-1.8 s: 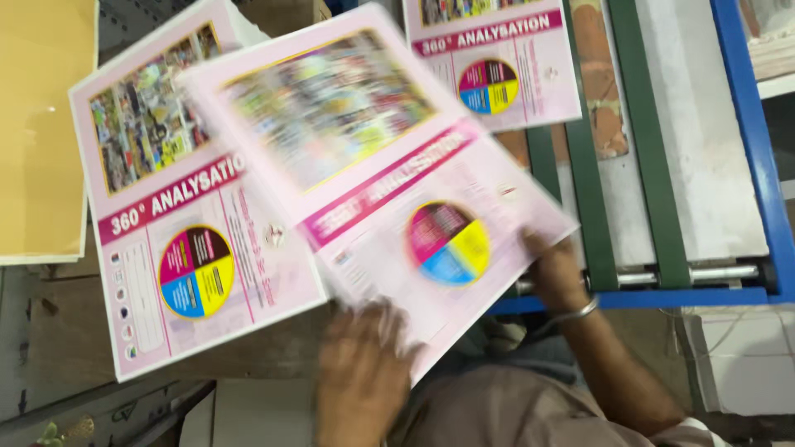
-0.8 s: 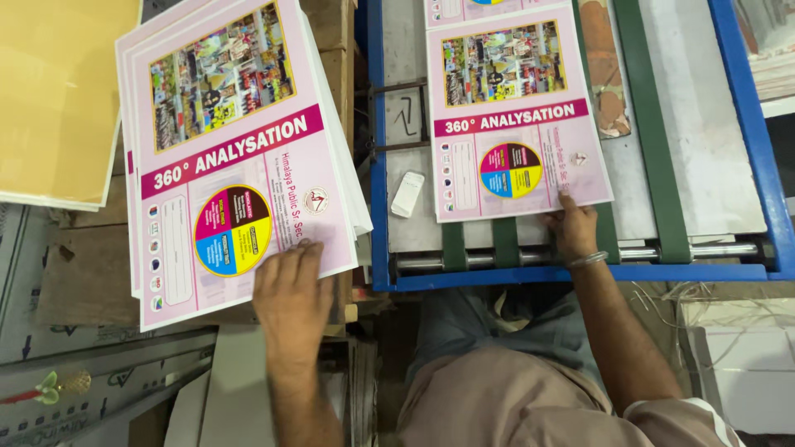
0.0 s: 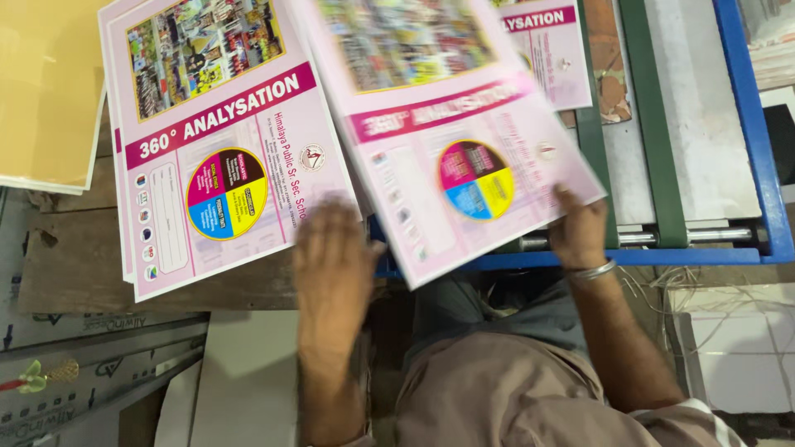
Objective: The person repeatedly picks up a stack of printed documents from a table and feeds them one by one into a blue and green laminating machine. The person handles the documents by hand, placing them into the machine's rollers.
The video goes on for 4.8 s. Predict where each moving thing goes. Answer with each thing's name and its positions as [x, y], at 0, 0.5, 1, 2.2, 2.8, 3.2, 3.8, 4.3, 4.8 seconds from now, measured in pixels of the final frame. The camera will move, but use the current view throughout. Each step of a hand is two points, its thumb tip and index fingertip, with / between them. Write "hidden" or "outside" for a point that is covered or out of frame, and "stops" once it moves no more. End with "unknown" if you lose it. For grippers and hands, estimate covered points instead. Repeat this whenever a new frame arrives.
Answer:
pink printed sheet: [445, 114] [527, 167] [519, 116] outside outside outside hidden hidden hidden
pink printed sheet: [224, 124] [228, 129] [228, 128] [536, 140] [524, 130] [537, 55] stops
pink printed sheet: hidden hidden hidden [210, 115] [233, 126] [233, 134] [391, 115] [533, 133] [522, 122]
pink printed sheet: hidden hidden hidden hidden hidden hidden [194, 141] [228, 126] [235, 127]
left hand: [375, 243]/[352, 208] [319, 240]/[314, 210] [315, 240]/[310, 211] [319, 211]/[299, 178] [321, 228]/[324, 216] [318, 254]/[316, 219] [442, 277]/[421, 234] [325, 235]/[320, 210] [320, 242]/[322, 214]
right hand: [559, 188]/[561, 169] [596, 252]/[604, 238] [576, 194]/[573, 191] [615, 218]/[624, 203] [592, 220]/[595, 214] [552, 209]/[547, 204] [514, 206]/[509, 183] [606, 224]/[612, 212] [592, 213]/[601, 208]

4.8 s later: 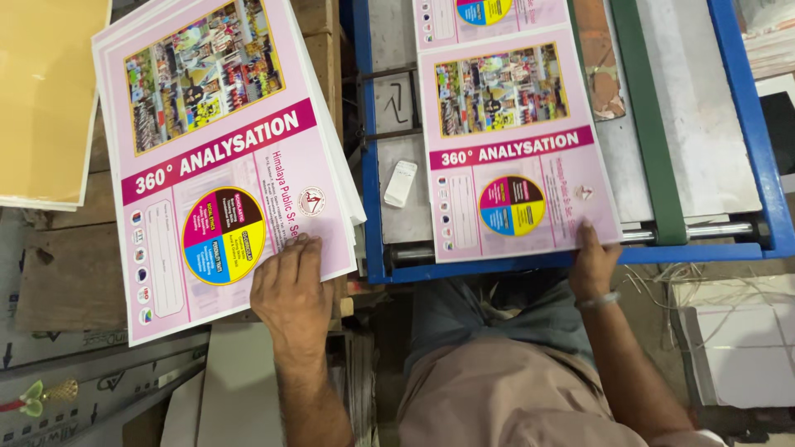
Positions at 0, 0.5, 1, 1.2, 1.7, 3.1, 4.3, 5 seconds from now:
pink printed sheet: [514, 147] [509, 86] [509, 86] [509, 86] [509, 86] hidden hidden hidden
pink printed sheet: [221, 154] [200, 164] [381, 141] [477, 132] [519, 182] [525, 57] [525, 57] hidden
pink printed sheet: hidden [193, 165] [193, 165] [193, 165] [227, 146] [419, 146] [510, 119] [467, 11]
pink printed sheet: hidden hidden hidden hidden hidden [199, 157] [224, 151] [391, 137]
left hand: [312, 265]/[313, 237] [264, 275]/[262, 237] [418, 295]/[392, 251] [319, 252]/[306, 214] [309, 265]/[312, 236] [373, 271]/[340, 231] [324, 271]/[316, 237] [427, 296]/[406, 256]
right hand: [586, 223]/[595, 218] [545, 226]/[536, 219] [520, 216]/[518, 193] [578, 202]/[581, 186] [595, 266]/[599, 254] [552, 207]/[548, 194] [579, 212]/[572, 210] [518, 229]/[515, 210]

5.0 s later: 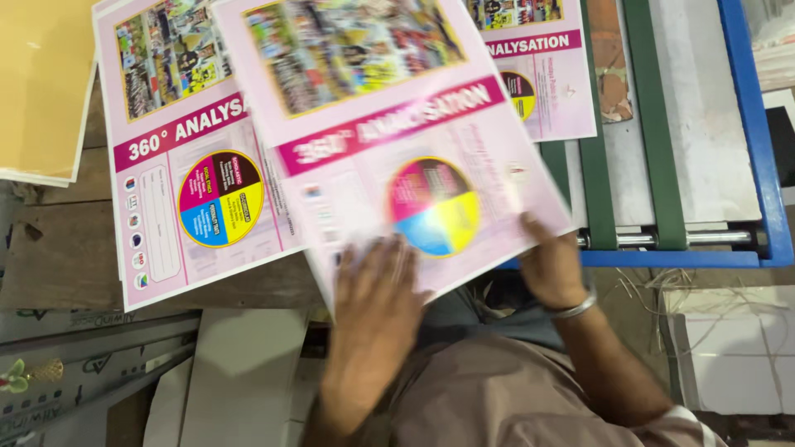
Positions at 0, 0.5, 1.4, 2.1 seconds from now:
pink printed sheet: [395, 130] [534, 160] [511, 103] [511, 103]
pink printed sheet: [186, 147] [221, 130] [228, 134] [399, 118]
left hand: [428, 291]/[407, 251] [324, 244]/[315, 217] [321, 267]/[316, 234] [426, 273]/[404, 232]
right hand: [518, 226]/[516, 207] [604, 243]/[611, 229] [573, 208]/[565, 203] [530, 205]/[527, 184]

